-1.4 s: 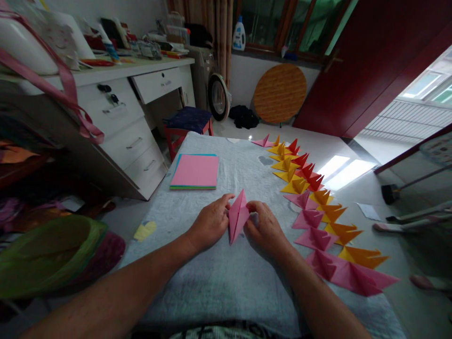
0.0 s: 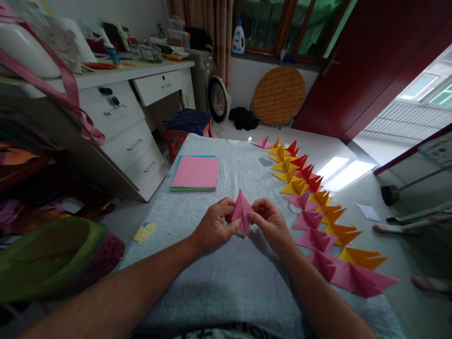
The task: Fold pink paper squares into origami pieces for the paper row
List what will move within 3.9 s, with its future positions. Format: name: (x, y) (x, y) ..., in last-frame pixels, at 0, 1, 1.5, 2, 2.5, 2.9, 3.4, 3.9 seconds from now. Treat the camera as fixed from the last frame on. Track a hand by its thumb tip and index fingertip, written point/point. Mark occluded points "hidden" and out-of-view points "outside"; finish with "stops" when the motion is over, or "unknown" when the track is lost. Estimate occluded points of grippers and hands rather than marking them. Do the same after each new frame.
left hand: (240, 220)/(240, 225) (241, 212)/(244, 217) (247, 222)/(246, 224) (247, 222)/(248, 222) (248, 224)/(247, 221) (247, 223)/(247, 220) (248, 226)/(240, 221) (242, 219)/(243, 217)
right hand: (248, 213)/(253, 209) (256, 216)/(253, 217) (254, 211)/(251, 214) (253, 213)/(250, 216) (250, 215)/(248, 214) (247, 219)/(247, 216) stops

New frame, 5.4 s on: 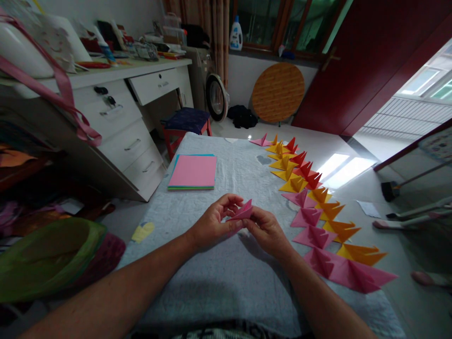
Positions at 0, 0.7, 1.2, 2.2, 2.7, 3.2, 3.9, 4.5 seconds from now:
pink origami piece: (243, 212) (241, 216) (243, 225) (236, 217) (237, 213) (241, 208) (242, 218) (243, 221)
left hand: (245, 223)/(243, 204) (246, 222)/(240, 224) (251, 223)/(242, 229) (241, 209)/(238, 195) (236, 203)/(243, 208) (247, 213)/(244, 215) (250, 217)/(246, 223) (250, 216)/(244, 225)
right hand: (241, 220)/(236, 221) (244, 215)/(241, 219) (244, 215)/(247, 221) (255, 216)/(249, 195) (246, 215)/(242, 215) (246, 211)/(244, 215) (251, 207)/(253, 208) (250, 208)/(251, 214)

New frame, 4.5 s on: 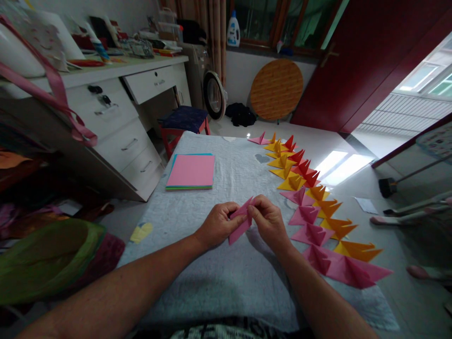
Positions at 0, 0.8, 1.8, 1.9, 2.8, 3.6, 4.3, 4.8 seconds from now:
pink origami piece: (241, 220) (242, 228) (239, 212) (237, 209) (238, 217) stops
left hand: (248, 215)/(242, 224) (249, 217)/(241, 229) (239, 204)/(233, 214) (236, 202)/(233, 204) (232, 221)/(239, 217) (235, 209)/(230, 212) (238, 211)/(239, 213) (236, 210)/(237, 210)
right hand: (248, 207)/(249, 213) (245, 207)/(249, 216) (246, 203)/(246, 215) (249, 205)/(245, 203) (245, 214)/(239, 217) (247, 209)/(245, 210) (244, 208)/(241, 210) (243, 210)/(241, 206)

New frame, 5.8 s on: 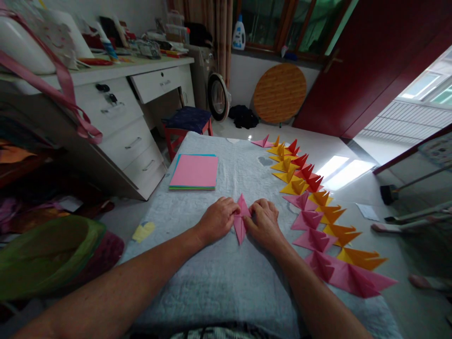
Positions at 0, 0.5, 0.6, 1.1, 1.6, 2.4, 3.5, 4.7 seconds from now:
pink origami piece: (241, 218) (240, 216) (235, 216) (235, 213) (240, 218) (241, 218) (239, 208) (239, 208)
left hand: (233, 214)/(239, 217) (239, 203)/(240, 214) (238, 200)/(239, 211) (235, 203)/(231, 195) (229, 218)/(237, 216) (234, 218)/(235, 218) (233, 211)/(230, 214) (240, 211)/(244, 210)
right hand: (246, 215)/(249, 216) (244, 215)/(244, 206) (240, 218)/(241, 202) (247, 217)/(237, 210) (249, 217)/(240, 217) (248, 217)/(239, 218) (247, 210)/(247, 215) (247, 209)/(247, 213)

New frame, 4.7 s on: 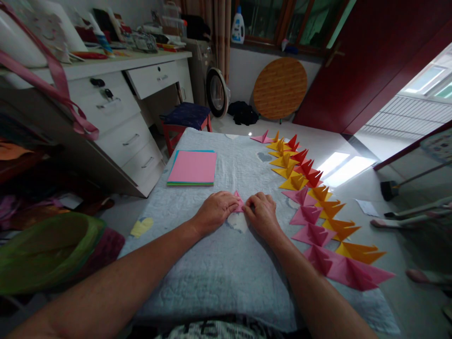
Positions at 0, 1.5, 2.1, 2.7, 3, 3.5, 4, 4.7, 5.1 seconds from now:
left hand: (238, 207)/(243, 206) (224, 210)/(228, 203) (236, 208)/(235, 209) (242, 206)/(242, 209) (242, 204)/(242, 207) (244, 206)/(246, 207) (242, 206)/(245, 206) (244, 210)/(245, 208) (242, 207)/(243, 209)
right hand: (245, 205)/(246, 208) (253, 207)/(250, 201) (247, 214)/(243, 215) (246, 206)/(244, 209) stops

